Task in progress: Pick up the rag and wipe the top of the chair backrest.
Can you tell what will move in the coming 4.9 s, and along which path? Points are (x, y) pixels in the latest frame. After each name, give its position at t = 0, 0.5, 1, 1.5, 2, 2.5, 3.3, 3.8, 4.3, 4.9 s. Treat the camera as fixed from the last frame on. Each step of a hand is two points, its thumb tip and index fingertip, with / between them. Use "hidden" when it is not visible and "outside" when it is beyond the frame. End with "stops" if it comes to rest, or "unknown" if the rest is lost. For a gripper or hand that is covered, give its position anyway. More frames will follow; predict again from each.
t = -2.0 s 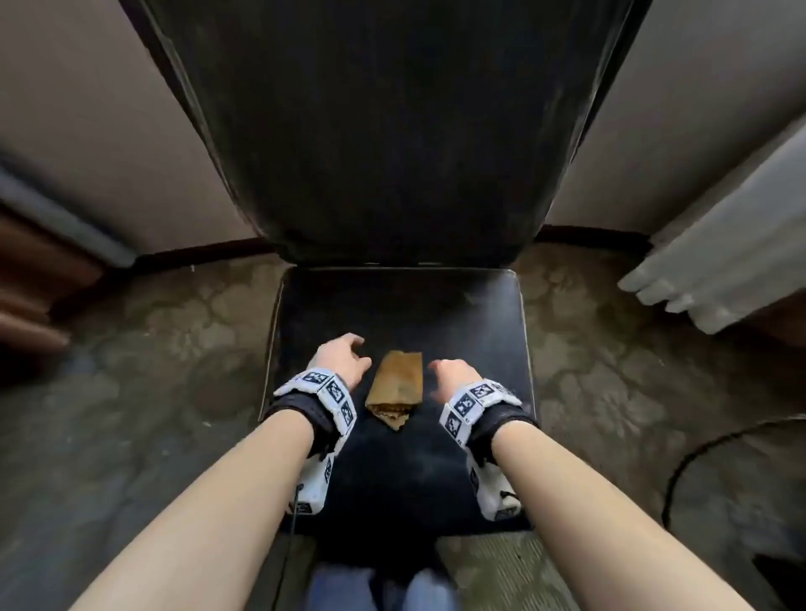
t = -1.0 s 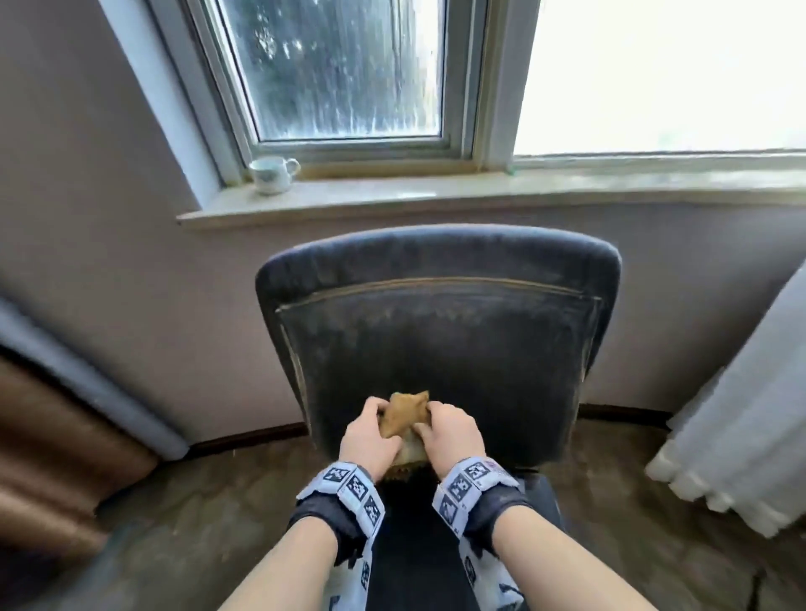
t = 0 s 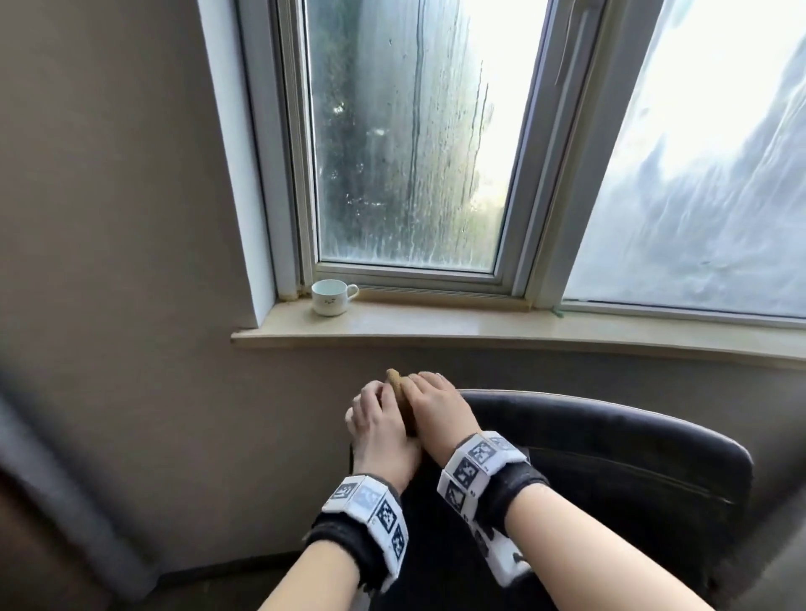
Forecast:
tan cloth rag: (399, 396) (479, 392) (488, 386) (509, 405) (545, 414) (574, 418) (660, 429) (705, 446) (713, 431) (675, 493)
left hand: (407, 421)/(385, 373) (446, 438)/(415, 366) (462, 440)/(430, 384) (463, 443)/(429, 386) (462, 442)/(432, 380) (516, 445)/(492, 383) (515, 445)/(488, 380) (512, 446)/(485, 380) (512, 444)/(482, 379) (507, 444)/(523, 378)
right hand: (407, 413)/(399, 400) (481, 385)/(479, 384) (492, 378)/(479, 370) (501, 400)/(498, 394) (537, 417)/(525, 400) (573, 415)/(552, 397) (651, 421)/(636, 414) (715, 441)/(685, 425) (740, 456)/(712, 407) (708, 519)/(684, 487)

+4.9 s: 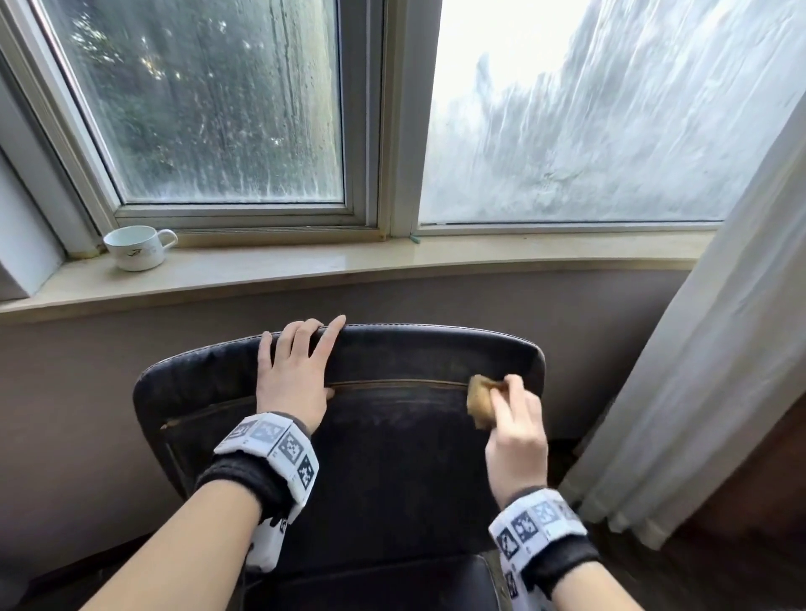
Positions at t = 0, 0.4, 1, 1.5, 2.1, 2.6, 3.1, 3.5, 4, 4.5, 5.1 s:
tan cloth rag: (482, 399) (483, 373) (479, 409) (498, 381) (454, 388) (436, 368) (422, 388) (404, 374) (413, 422) (389, 428) (350, 401)
left hand: (329, 382)/(336, 311) (327, 379)/(334, 310) (325, 378)/(333, 310) (324, 382)/(330, 314) (322, 380)/(333, 313) (318, 379)/(329, 313) (356, 396)/(345, 328) (405, 387)/(413, 385) (388, 427)/(406, 409) (365, 420)/(389, 417) (328, 388)/(347, 383)
right hand: (509, 417)/(496, 391) (509, 386)/(493, 372) (497, 424)/(489, 412) (511, 391)/(498, 389) (475, 406)/(458, 394) (457, 382)/(441, 373) (438, 417)/(424, 399) (417, 405)/(412, 374) (454, 398)/(441, 389) (439, 406)/(420, 395) (392, 390)/(377, 395)

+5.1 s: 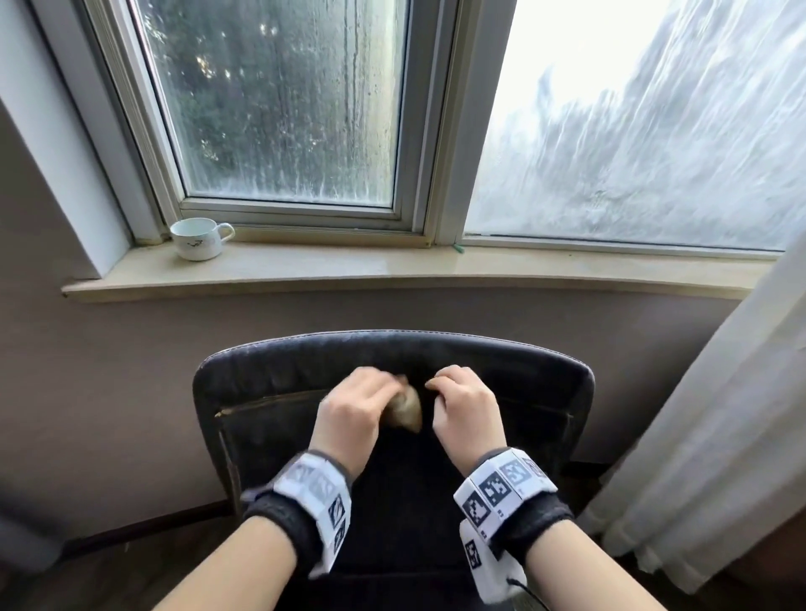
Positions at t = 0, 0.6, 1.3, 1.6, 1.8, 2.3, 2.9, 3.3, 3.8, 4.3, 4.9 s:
tan cloth rag: (403, 407) (346, 417) (313, 378) (274, 465) (255, 392) (252, 413) (224, 433) (259, 418) (296, 403) (341, 394) (470, 408)
left hand: (383, 392)/(399, 388) (316, 420)/(341, 406) (280, 378)/(305, 369) (248, 466)/(275, 458) (220, 397)/(250, 381) (221, 427)/(239, 403) (227, 452)/(203, 428) (248, 413)/(264, 352) (276, 431)/(290, 346) (328, 434)/(333, 346) (330, 438)/(342, 336)
right hand: (443, 400)/(426, 403) (443, 413)/(431, 415) (399, 389)/(392, 398) (401, 389)/(391, 395) (398, 385)/(390, 391) (371, 397)/(357, 395) (205, 447)/(218, 415) (257, 417)/(257, 415) (321, 405)/(317, 405) (361, 405)/(360, 403) (493, 429)/(482, 400)

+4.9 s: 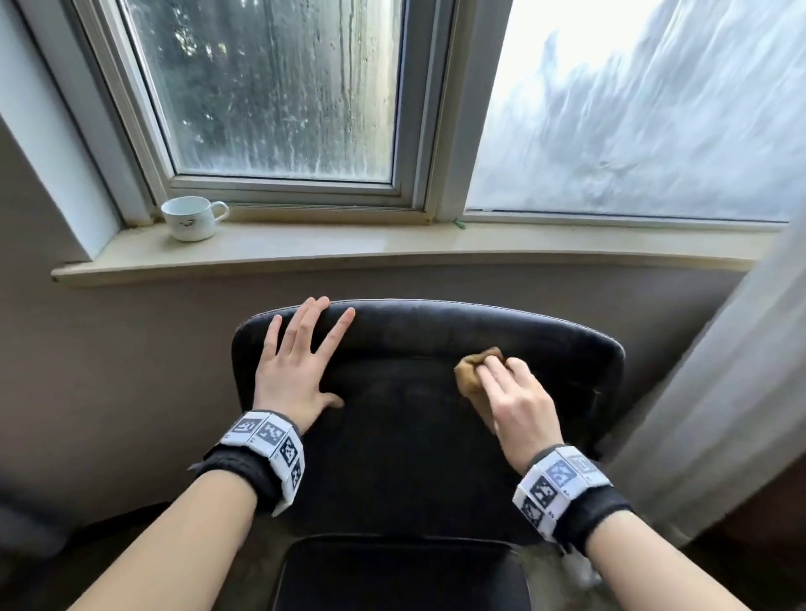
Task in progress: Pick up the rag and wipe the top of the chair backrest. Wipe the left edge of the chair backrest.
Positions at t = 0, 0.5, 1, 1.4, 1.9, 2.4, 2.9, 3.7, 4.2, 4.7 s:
tan cloth rag: (476, 380) (423, 377) (581, 401) (561, 396) (546, 397) (305, 433) (166, 413) (229, 416) (219, 443) (209, 470)
left hand: (335, 415)/(344, 311) (392, 416)/(409, 312) (398, 419)/(410, 311) (430, 423)/(462, 331) (370, 430)/(404, 339) (326, 459)/(307, 402) (190, 430)/(133, 404) (217, 451)/(230, 416) (216, 489)/(207, 442) (206, 524)/(186, 480)
right hand: (499, 401)/(488, 373) (447, 391)/(433, 384) (603, 402)/(586, 393) (582, 399)/(568, 383) (568, 394)/(554, 383) (317, 436)/(309, 410) (234, 358)/(227, 352) (274, 398)/(251, 389) (271, 392)/(251, 394) (266, 384)/(255, 394)

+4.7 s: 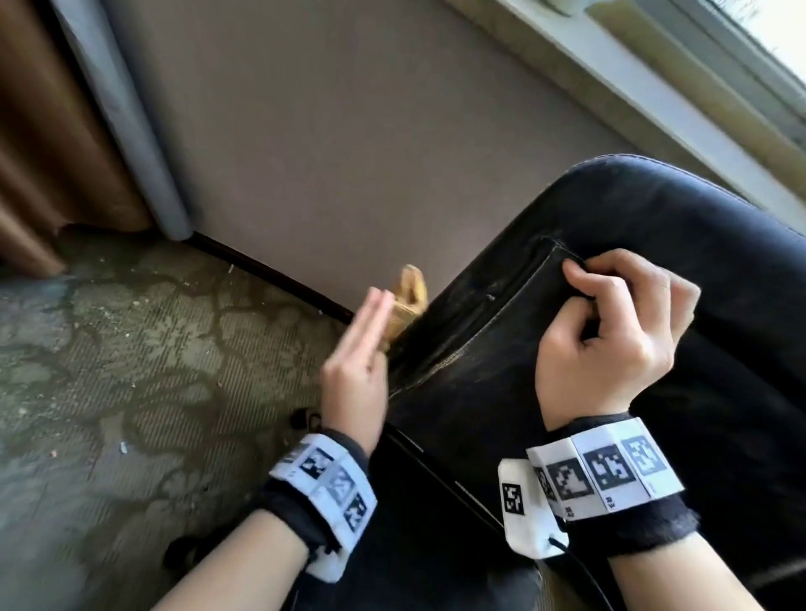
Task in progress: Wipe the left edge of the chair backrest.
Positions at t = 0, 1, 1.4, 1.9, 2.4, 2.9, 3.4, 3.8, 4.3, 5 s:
tan cloth rag: (404, 306) (388, 360) (395, 368) (400, 364) (417, 360) (465, 314) (487, 315) (392, 381) (484, 313) (373, 376)
left hand: (367, 356)/(380, 298) (356, 386)/(369, 334) (370, 411)/(387, 357) (381, 418)/(383, 356) (390, 401)/(406, 346) (464, 351)/(452, 296) (444, 331)/(480, 300) (339, 413)/(388, 361) (440, 341)/(490, 309) (352, 400)/(354, 349)
right hand: (601, 280)/(569, 278) (605, 279)/(575, 283) (605, 284)/(574, 282) (537, 290)/(568, 271) (549, 291)/(569, 272) (551, 295)/(568, 271) (553, 300)/(564, 271) (557, 303)/(562, 270) (632, 297)/(595, 266) (616, 289)/(584, 282)

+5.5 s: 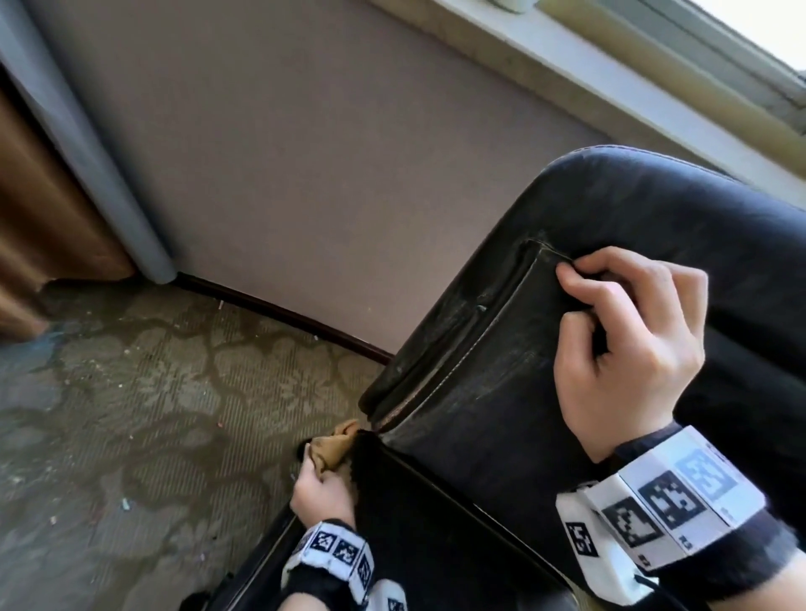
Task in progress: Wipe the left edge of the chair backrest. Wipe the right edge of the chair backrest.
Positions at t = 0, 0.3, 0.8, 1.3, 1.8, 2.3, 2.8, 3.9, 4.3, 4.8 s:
tan cloth rag: (335, 450) (374, 432) (571, 269) outside outside outside outside outside outside outside
left hand: (326, 474)/(317, 448) (371, 444)/(386, 456) (518, 295)/(564, 221) outside outside outside outside outside outside (735, 599)/outside
right hand: (604, 288)/(570, 282) (605, 288)/(571, 278) (641, 297)/(601, 290) outside outside outside outside outside outside outside

